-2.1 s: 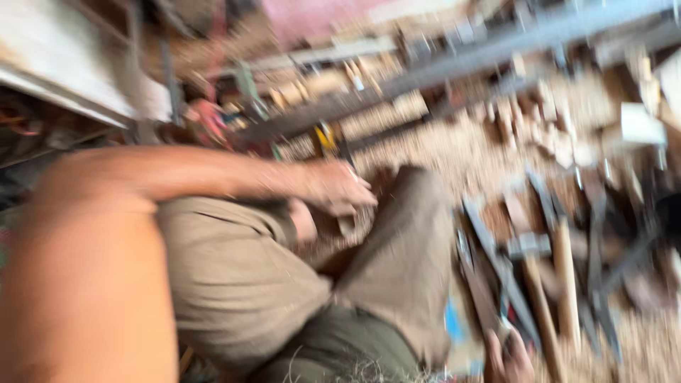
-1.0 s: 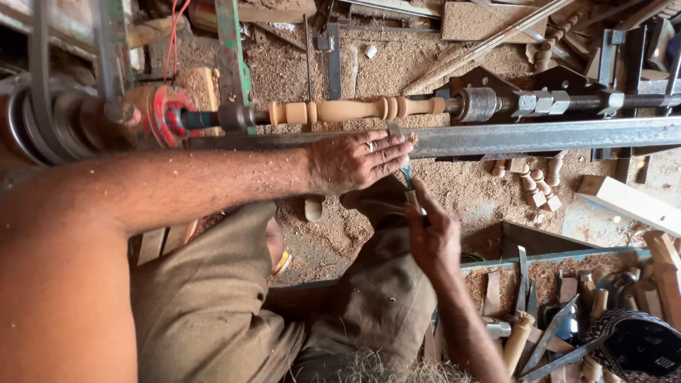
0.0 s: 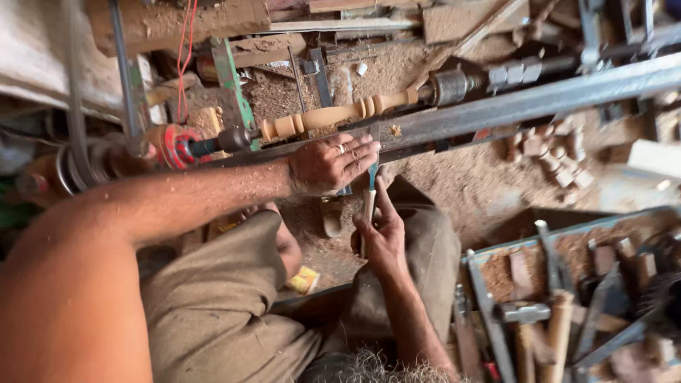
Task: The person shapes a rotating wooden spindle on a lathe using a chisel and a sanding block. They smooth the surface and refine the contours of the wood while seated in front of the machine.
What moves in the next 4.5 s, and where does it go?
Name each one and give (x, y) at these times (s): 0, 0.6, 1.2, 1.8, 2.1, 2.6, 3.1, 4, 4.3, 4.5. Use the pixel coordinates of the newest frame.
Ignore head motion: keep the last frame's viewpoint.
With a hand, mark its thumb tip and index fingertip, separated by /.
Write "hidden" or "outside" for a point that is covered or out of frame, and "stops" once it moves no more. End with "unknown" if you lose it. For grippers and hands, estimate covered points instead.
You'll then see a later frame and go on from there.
flat chisel with wooden handle: (370, 189) (370, 177) (402, 168) (410, 162) (414, 159) (418, 157) (385, 177) (355, 180) (360, 182) (371, 183)
left hand: (362, 167)/(374, 153) (353, 163)/(367, 145) (348, 162)/(385, 140) (347, 165)/(387, 136) (350, 163)/(390, 136) (347, 163)/(387, 135) (355, 163)/(374, 139) (361, 158)/(373, 142) (359, 153)/(377, 141) (353, 153)/(380, 141)
right hand: (362, 210)/(383, 178) (364, 196)/(372, 169) (405, 186)/(401, 162) (414, 177)/(409, 153) (416, 181)/(411, 151) (419, 182)/(410, 147) (376, 201)/(386, 164) (347, 194)/(361, 169) (352, 196)/(367, 169) (367, 198)/(375, 170)

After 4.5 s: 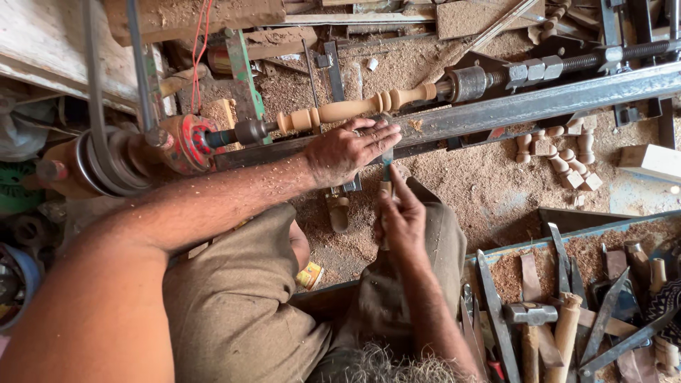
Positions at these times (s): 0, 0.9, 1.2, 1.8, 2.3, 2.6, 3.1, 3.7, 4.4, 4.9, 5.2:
flat chisel with wooden handle: (386, 179) (435, 157) (443, 155) (446, 158) (439, 170) (425, 173) (392, 177) (421, 174) (442, 169) (391, 188) (380, 181)
left hand: (369, 148)/(396, 137) (354, 160)/(406, 135) (359, 159)/(406, 135) (381, 154)/(420, 136) (393, 163)/(418, 133) (389, 148)/(412, 134) (389, 148)/(406, 132) (387, 144)/(419, 132) (388, 151)/(423, 130) (366, 170)/(392, 160) (361, 170)/(385, 149)
right hand: (382, 193)/(390, 166) (446, 171)/(428, 148) (454, 165)/(433, 143) (456, 171)/(442, 148) (446, 179)/(435, 154) (429, 183)/(424, 158) (390, 187)/(398, 161) (425, 187)/(423, 161) (451, 178)/(439, 154) (389, 216)/(399, 179) (374, 204)/(384, 175)

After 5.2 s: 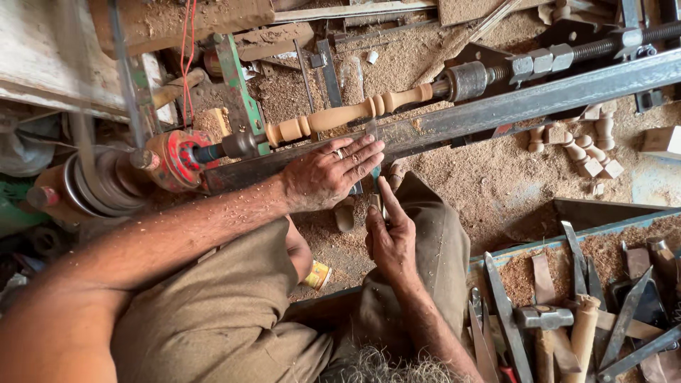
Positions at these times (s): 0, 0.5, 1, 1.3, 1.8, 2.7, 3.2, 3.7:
flat chisel with wooden handle: (376, 186) (385, 186) (415, 172) (400, 200) (385, 178) (354, 193) (323, 203) (345, 194)
left hand: (355, 175)/(378, 153) (359, 173)/(382, 150) (361, 169)/(392, 143) (368, 196)/(389, 165) (351, 172)/(369, 147) (346, 170)/(355, 151) (320, 180)/(327, 159) (328, 169)/(342, 153)
right hand: (371, 211)/(380, 179) (381, 204)/(387, 173) (420, 191)/(413, 162) (406, 205)/(387, 185) (393, 192)/(385, 165) (354, 208)/(356, 180) (315, 212)/(329, 184) (345, 210)/(349, 182)

